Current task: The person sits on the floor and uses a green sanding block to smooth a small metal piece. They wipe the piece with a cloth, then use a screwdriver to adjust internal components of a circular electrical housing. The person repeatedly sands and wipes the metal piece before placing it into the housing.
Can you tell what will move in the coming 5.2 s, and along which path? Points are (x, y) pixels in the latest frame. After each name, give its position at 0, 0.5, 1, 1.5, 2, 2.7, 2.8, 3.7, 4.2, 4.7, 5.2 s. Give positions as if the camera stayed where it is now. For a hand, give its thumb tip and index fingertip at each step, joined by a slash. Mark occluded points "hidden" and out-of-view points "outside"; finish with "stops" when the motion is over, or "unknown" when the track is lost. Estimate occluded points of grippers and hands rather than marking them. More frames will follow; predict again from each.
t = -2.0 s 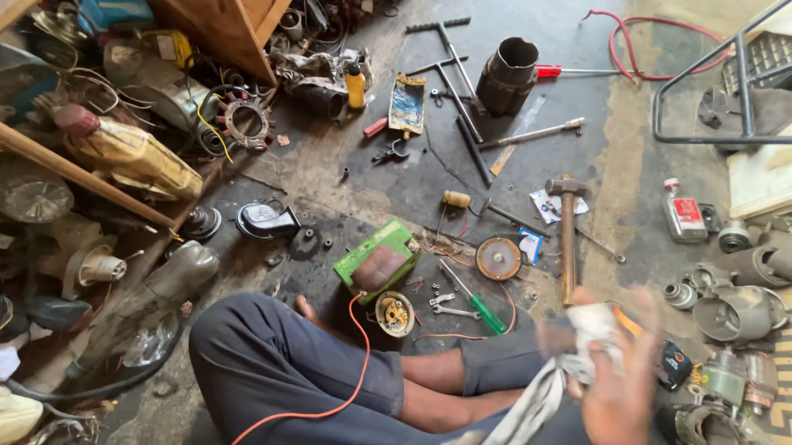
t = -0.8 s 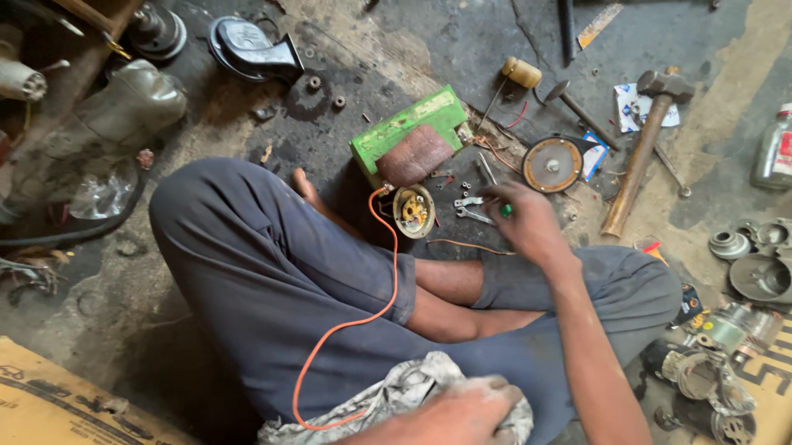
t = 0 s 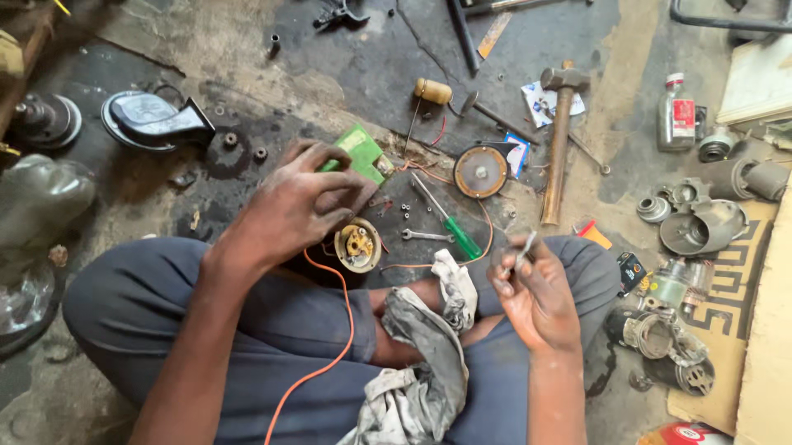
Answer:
flat silver metal strip: (526, 248) (510, 279) (426, 237) (389, 178) (377, 192) (367, 198) (355, 212) (372, 193) (383, 180) (363, 223) (377, 207)
left hand: (348, 213)/(359, 182) (348, 207)/(359, 178) (351, 211)/(359, 173) (362, 198)/(374, 166) (344, 216)/(369, 169) (353, 216)/(366, 167) (351, 221)/(361, 169) (349, 220)/(365, 170) (347, 224)/(365, 167) (346, 224)/(362, 172) (353, 217)/(366, 171)
right hand: (525, 267)/(516, 244) (502, 278)/(504, 276) (437, 233)/(430, 220) (392, 186)/(392, 207) (383, 194)/(385, 213) (367, 207)/(372, 228) (363, 209)/(368, 230) (382, 199)/(372, 197) (385, 190)/(381, 216) (367, 224)/(375, 245) (382, 210)/(376, 195)

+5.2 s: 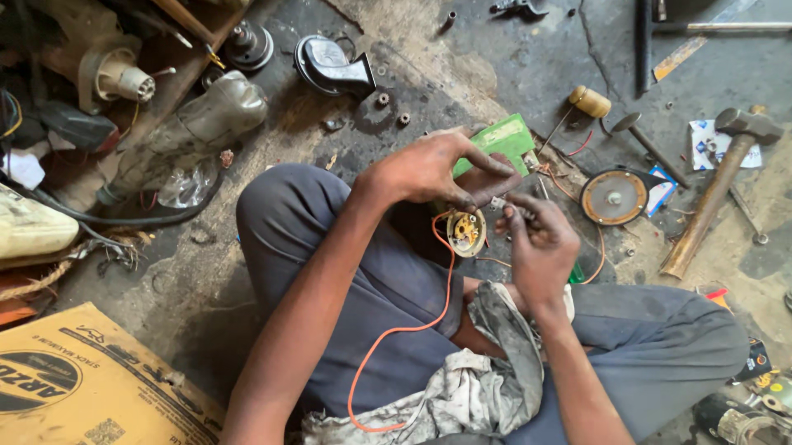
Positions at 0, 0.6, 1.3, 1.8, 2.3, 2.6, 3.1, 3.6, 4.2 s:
flat silver metal strip: (507, 206) (497, 198) (502, 188) (500, 183) (501, 187) (491, 188) (505, 181) (509, 193) (491, 191)
left hand: (487, 208)/(514, 168) (480, 212)/(517, 168) (473, 203)/(512, 167) (476, 205)/(474, 112) (472, 206)/(461, 156) (469, 207)/(473, 156) (467, 208)/(472, 152) (472, 208)/(476, 135) (481, 210)/(508, 154)
right hand: (512, 211)/(511, 195) (507, 211)/(500, 213) (512, 206)/(502, 205) (512, 195)/(501, 212) (508, 203)/(497, 209) (501, 204)/(494, 205) (508, 196)/(501, 215) (513, 207)/(519, 187) (501, 199)/(498, 219)

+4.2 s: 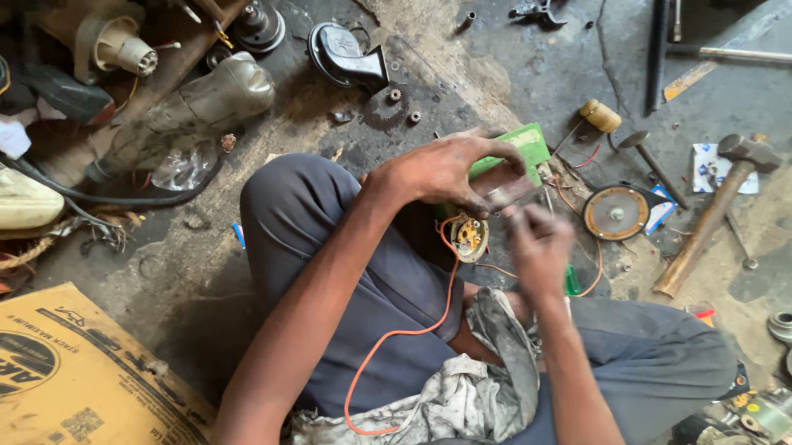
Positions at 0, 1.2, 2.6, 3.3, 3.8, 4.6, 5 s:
flat silver metal strip: (500, 200) (501, 199) (509, 195) (490, 206) (508, 196) (529, 221) (521, 220)
right hand: (509, 209)/(504, 228) (511, 211)/(508, 220) (511, 208)/(504, 226) (496, 213)/(492, 229) (511, 213)/(505, 227) (529, 228)/(513, 232) (523, 225)/(506, 227)

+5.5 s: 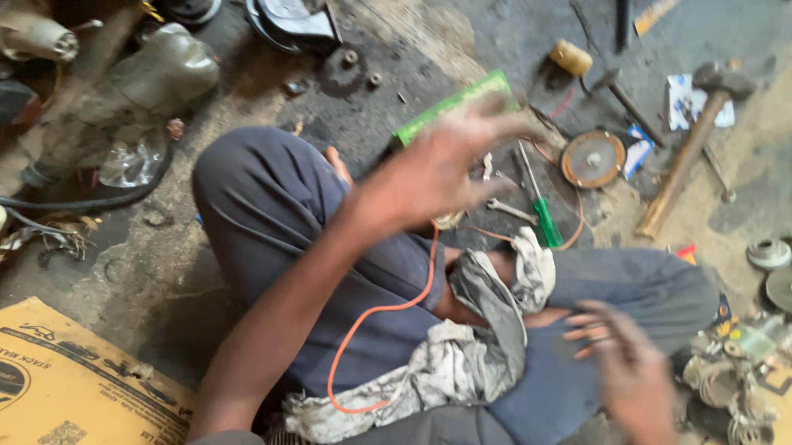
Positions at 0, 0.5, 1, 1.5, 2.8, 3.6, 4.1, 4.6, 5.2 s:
dirty grey-white cloth: (467, 349) (576, 320) (539, 297) (569, 324) (534, 405) (536, 386) (522, 418) (523, 401) (504, 397)
left hand: (493, 193)/(522, 144) (581, 375)/(618, 338) (551, 352)/(581, 308) (594, 362)/(626, 301) (569, 431)/(586, 375) (536, 409)/(525, 351) outside outside/(532, 429) (469, 65)/(465, 55)
right hand: (593, 327)/(582, 305) (580, 282)/(592, 263) (533, 266)/(541, 246) (569, 295)/(577, 276) (552, 423)/(552, 373) (643, 436)/(565, 350) (684, 334)/(676, 310) (521, 219)/(524, 213) (480, 171)/(481, 149)

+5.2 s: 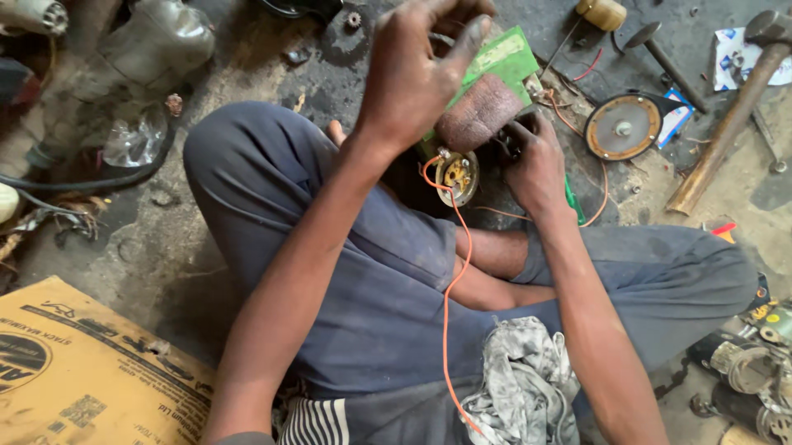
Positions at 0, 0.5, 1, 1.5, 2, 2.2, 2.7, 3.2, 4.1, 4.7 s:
green rectangular block: (483, 82) (483, 82) (483, 82) (483, 82) (483, 82) (483, 82) (483, 82) (483, 82) (470, 71) (474, 69)
tiny metal contact piece: hidden hidden hidden hidden hidden hidden (507, 189) (503, 114) hidden hidden
left hand: (483, 21)/(479, 11) (469, 14)/(459, 4) (494, 43)/(485, 30) (478, 31)/(459, 22) (462, 27)/(454, 1) (473, 30)/(466, 3) (477, 134)/(496, 94) (471, 137)/(497, 78) (465, 134)/(498, 68) (460, 134)/(498, 59)
right hand: (498, 145)/(499, 121) (550, 167)/(561, 137) (661, 314)/(737, 304) (725, 321)/(739, 324) (461, 198)/(456, 178) (456, 202)/(456, 178) (508, 188)/(504, 175) (510, 126)/(510, 106) (478, 128)/(490, 112) (470, 117)/(477, 92)

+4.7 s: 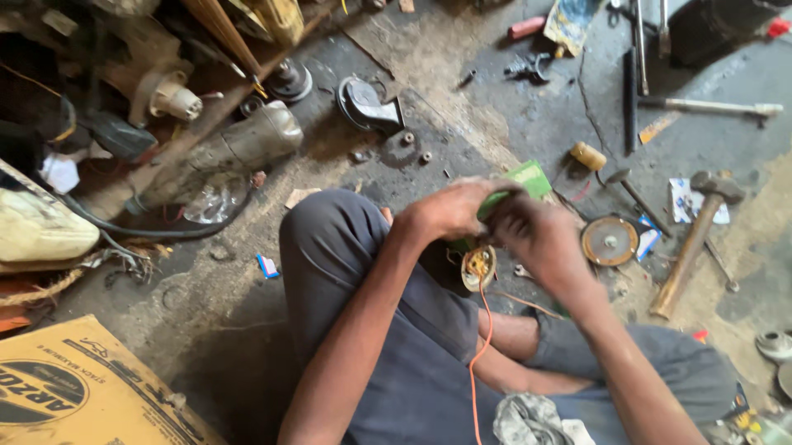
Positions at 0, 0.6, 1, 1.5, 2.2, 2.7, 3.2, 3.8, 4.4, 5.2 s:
reddish-brown sandpaper: (501, 213) (505, 213) (507, 216) (501, 221) (514, 215) (514, 218) (513, 215) (516, 217) stops
tiny metal contact piece: hidden hidden (529, 206) hidden hidden (566, 284) (535, 226) (542, 209) (531, 210) hidden
left hand: (487, 235)/(520, 185) (488, 236)/(515, 182) (494, 240)/(503, 177) (493, 239)/(513, 196) (492, 241)/(508, 190) (494, 236)/(502, 185) (497, 236)/(508, 191) (498, 239)/(509, 189) (502, 236)/(506, 192) (505, 239)/(506, 200)
right hand: (503, 225)/(509, 208) (509, 214)/(509, 202) (515, 219)/(507, 214) (502, 223)/(503, 211) (517, 254)/(511, 251) (581, 289)/(569, 276) (522, 219)/(527, 211) (544, 209)/(551, 203) (530, 219)/(533, 201) (522, 213)/(531, 206)

